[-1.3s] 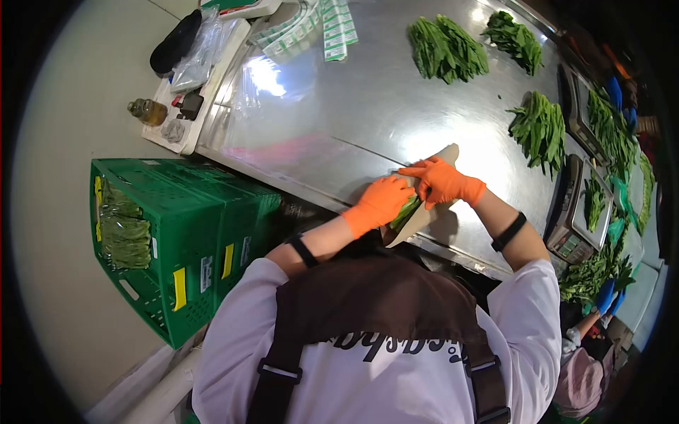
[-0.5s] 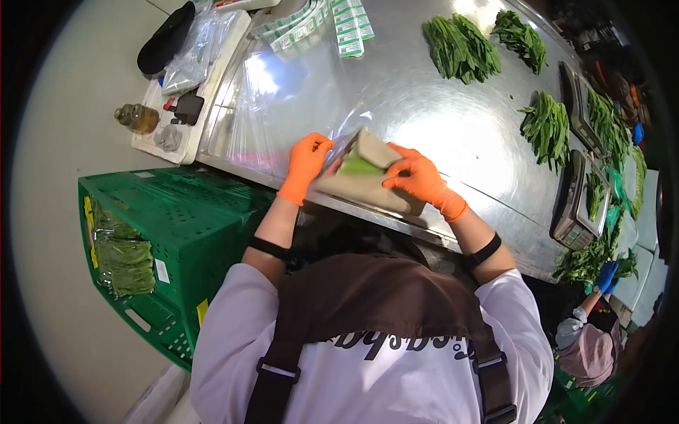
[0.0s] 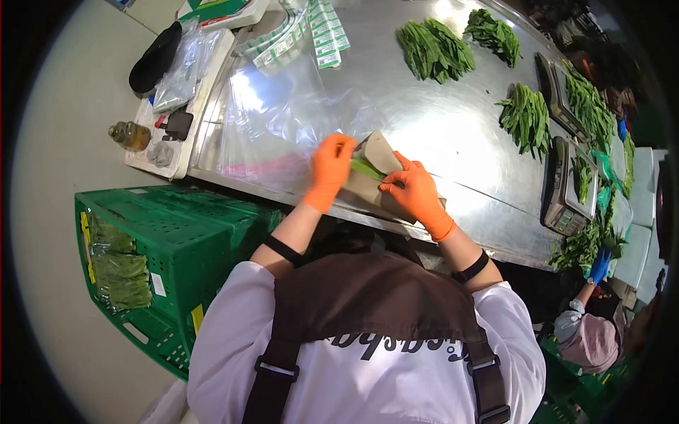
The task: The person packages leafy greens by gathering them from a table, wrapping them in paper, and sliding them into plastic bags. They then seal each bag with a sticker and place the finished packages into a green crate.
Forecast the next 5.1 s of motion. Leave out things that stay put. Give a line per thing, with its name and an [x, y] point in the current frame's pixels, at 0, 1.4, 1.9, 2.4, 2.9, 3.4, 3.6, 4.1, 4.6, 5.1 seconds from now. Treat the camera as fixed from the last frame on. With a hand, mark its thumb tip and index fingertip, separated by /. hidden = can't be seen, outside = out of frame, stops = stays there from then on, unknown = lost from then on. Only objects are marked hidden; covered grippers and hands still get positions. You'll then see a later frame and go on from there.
printed wrapping sheet with brown back: [380, 178] [452, 149] [449, 151] [498, 140] [549, 160] [441, 171] [432, 180] [431, 167] stops
bunch of leafy greens: [367, 170] [466, 160] [463, 168] [502, 165] [493, 246] [510, 266] [489, 273] [434, 211] [431, 218] [431, 226]
clear plastic bag: [334, 122] [461, 171] [459, 174] [492, 179] [493, 256] [515, 280] [493, 288] [430, 230] [426, 239] [428, 244]
left hand: [351, 142]/[346, 144] [443, 157]/[434, 178] [436, 159]/[434, 193] [469, 150]/[466, 195] [484, 234]/[460, 265] [495, 269]/[470, 292] [480, 288]/[456, 303] [389, 260]/[383, 272] [385, 256]/[383, 260] [380, 267]/[379, 268]
right hand: [384, 189]/[388, 181] [521, 155]/[514, 171] [521, 154]/[518, 149] [518, 206]/[519, 198] [614, 215]/[623, 203] [465, 216]/[453, 206] [474, 214]/[457, 210] [467, 218]/[476, 206] [460, 276]/[457, 276] [380, 284]/[383, 280]

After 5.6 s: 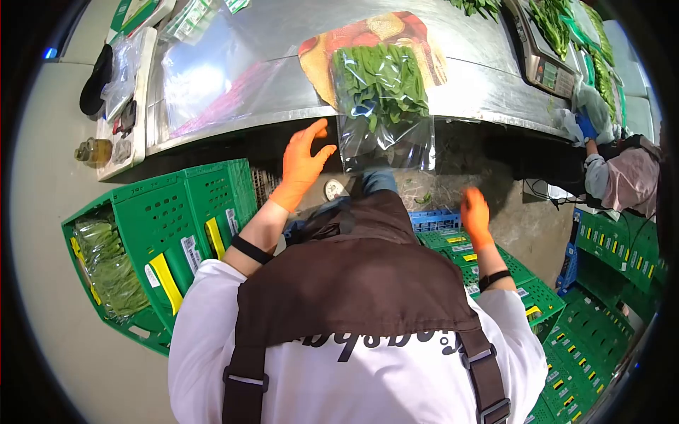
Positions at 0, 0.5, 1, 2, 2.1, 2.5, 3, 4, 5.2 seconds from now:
printed wrapping sheet with brown back: [371, 51] [371, 51] [371, 51] [371, 51] [371, 51] [371, 51] [371, 51] [373, 71] [404, 49]
bunch of leafy greens: [380, 85] [389, 61] [391, 63] [406, 98] [405, 98] [449, 112] [544, 370] hidden hidden
clear plastic bag: [383, 106] [391, 60] [395, 59] [407, 97] [406, 97] [455, 114] [543, 369] hidden hidden
bunch of leafy greens: outside outside outside outside outside outside outside outside [385, 53]
left hand: [330, 145]/[324, 125] [317, 45]/[319, 41] [331, 33]/[337, 48] [386, 121]/[399, 78] [367, 125]/[388, 85] [452, 76]/[455, 76] [537, 215]/[530, 216] outside [379, 43]/[360, 28]
right hand: [465, 201]/[465, 191] [465, 48]/[458, 48] [461, 43]/[457, 52] [430, 131]/[436, 86] [428, 122]/[443, 82] [487, 160]/[501, 132] [539, 381]/[540, 384] [399, 9]/[398, 3] [389, 39]/[416, 19]

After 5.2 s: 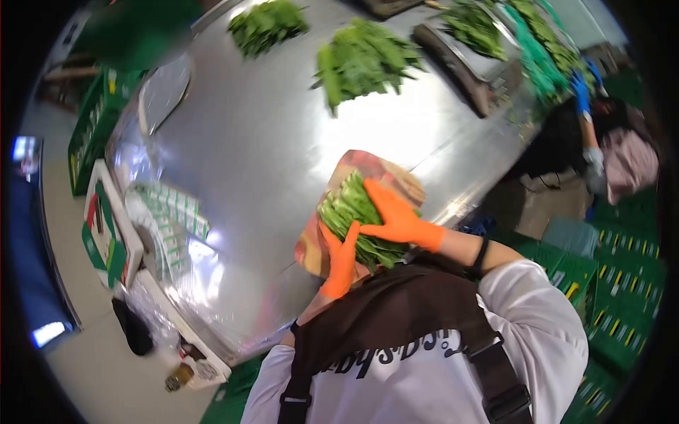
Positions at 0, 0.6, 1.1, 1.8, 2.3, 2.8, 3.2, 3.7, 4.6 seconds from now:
bunch of leafy greens: [361, 220] [376, 215] stops
white paper slip: hidden hidden [582, 274] [583, 286] [584, 291] [584, 305] [613, 347] [591, 334] [602, 291]
clear bag filled with greens: hidden [593, 307] [593, 307] [593, 307] [593, 307] [573, 308] [575, 309] [590, 313] hidden
left hand: [353, 224]/[324, 211] [421, 204]/[357, 195] [516, 217]/[491, 191] [505, 225]/[490, 203] [576, 238]/[578, 216] [577, 299]/[585, 293] [576, 298]/[582, 293] [594, 299]/[594, 295] [563, 265]/[565, 252]
right hand: [363, 231]/[369, 181] [618, 286]/[616, 283] [580, 276]/[576, 279] [584, 291]/[580, 286] [585, 298]/[582, 291] [586, 309]/[582, 304] [612, 351]/[613, 343] [582, 326]/[589, 329] [605, 295]/[598, 290]

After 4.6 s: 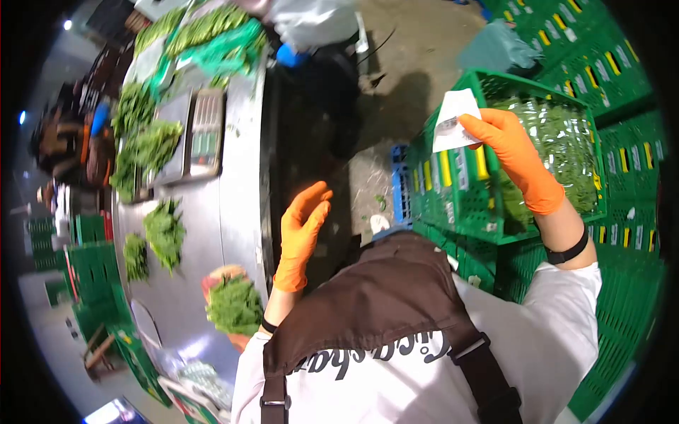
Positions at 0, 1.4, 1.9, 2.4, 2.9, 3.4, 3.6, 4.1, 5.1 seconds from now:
printed wrapping sheet with brown back: [228, 297] [228, 297] [228, 297] [228, 297] [246, 307] [243, 318] [238, 319] [233, 324] [257, 375]
bunch of leafy greens: [234, 305] [234, 305] [234, 305] [234, 305] [241, 306] [227, 330] [223, 341] [224, 344] [257, 395]
white paper slip: [456, 120] [324, 263] hidden hidden hidden hidden hidden hidden hidden
left hand: [327, 206]/[321, 185] [227, 330]/[224, 322] [238, 340]/[237, 333] [242, 363]/[238, 360] [247, 350]/[251, 351] [229, 327]/[230, 324] [227, 329]/[227, 327] [259, 386]/[260, 388] [249, 385]/[251, 384]
right hand: [466, 116]/[454, 125] [301, 272]/[304, 268] [303, 236]/[311, 239] [214, 286]/[215, 284] [216, 281]/[217, 271] [228, 326]/[210, 327] [229, 337]/[210, 331] [232, 338]/[210, 340] [248, 382]/[235, 389]

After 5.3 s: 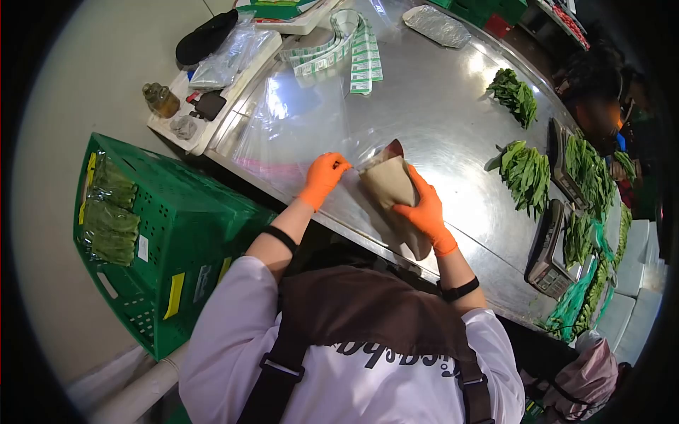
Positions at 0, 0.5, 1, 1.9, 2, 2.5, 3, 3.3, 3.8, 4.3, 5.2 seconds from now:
printed wrapping sheet with brown back: [393, 196] [389, 226] [382, 207] [411, 216] [414, 216] [460, 190] [448, 217] [433, 213] [458, 210] [470, 181] [439, 202]
bunch of leafy greens: [343, 196] [368, 204] [393, 214] [430, 229] [423, 229] [459, 199] [459, 219] [450, 215] [505, 239] [462, 298] [428, 251]
clear plastic bag: [318, 127] [315, 135] [328, 141] [406, 183] [408, 180] [453, 197] [452, 227] [438, 230] [494, 243] [455, 304] [420, 265]
left hand: [350, 167]/[345, 165] [347, 167]/[344, 168] [386, 170]/[385, 168] [400, 209]/[408, 217] [396, 200]/[396, 216] [432, 181]/[430, 207] [426, 189]/[422, 213] [429, 201]/[427, 219] [465, 210]/[449, 237] [450, 266]/[428, 280] [380, 277]/[375, 285]
right hand: [398, 209]/[412, 166] [403, 250]/[400, 205] [389, 225]/[389, 185] [437, 236]/[438, 232] [460, 215]/[457, 223] [493, 190]/[480, 211] [502, 221]/[503, 232] [448, 239]/[459, 238] [488, 263]/[494, 259] [472, 234]/[467, 222] [436, 303]/[443, 299]

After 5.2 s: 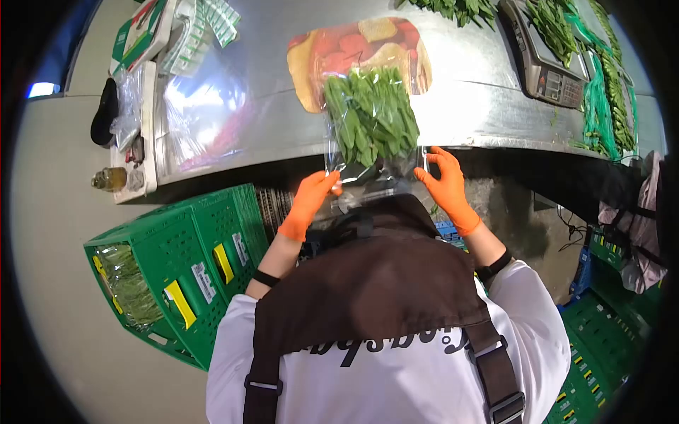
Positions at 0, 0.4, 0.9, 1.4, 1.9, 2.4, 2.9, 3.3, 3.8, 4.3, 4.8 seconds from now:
bunch of leafy greens: [370, 117] [361, 119] [356, 124] [357, 126] [358, 122] [360, 121] [351, 88] [348, 39] [381, 131] [379, 127] [400, 135]
clear plastic bag: [372, 136] [368, 143] [363, 147] [363, 149] [362, 143] [365, 140] [351, 86] [348, 39] [381, 131] [379, 127] [400, 135]
left hand: [336, 173]/[339, 185] [327, 176]/[328, 185] [320, 190]/[324, 192] [321, 191]/[325, 193] [324, 196]/[328, 196] [322, 172]/[321, 167] [277, 67]/[279, 60] [266, 27]/[279, 44] [339, 102]/[330, 93] [382, 114]/[385, 102] [360, 118]/[375, 108]
right hand: [421, 166]/[429, 158] [426, 169]/[426, 171] [336, 207]/[333, 201] [370, 218]/[370, 212] [421, 222]/[426, 223] [424, 152]/[414, 146] [414, 41]/[411, 46] outside/[405, 16] [420, 127]/[422, 143] [408, 159]/[397, 130] [452, 117]/[443, 130]

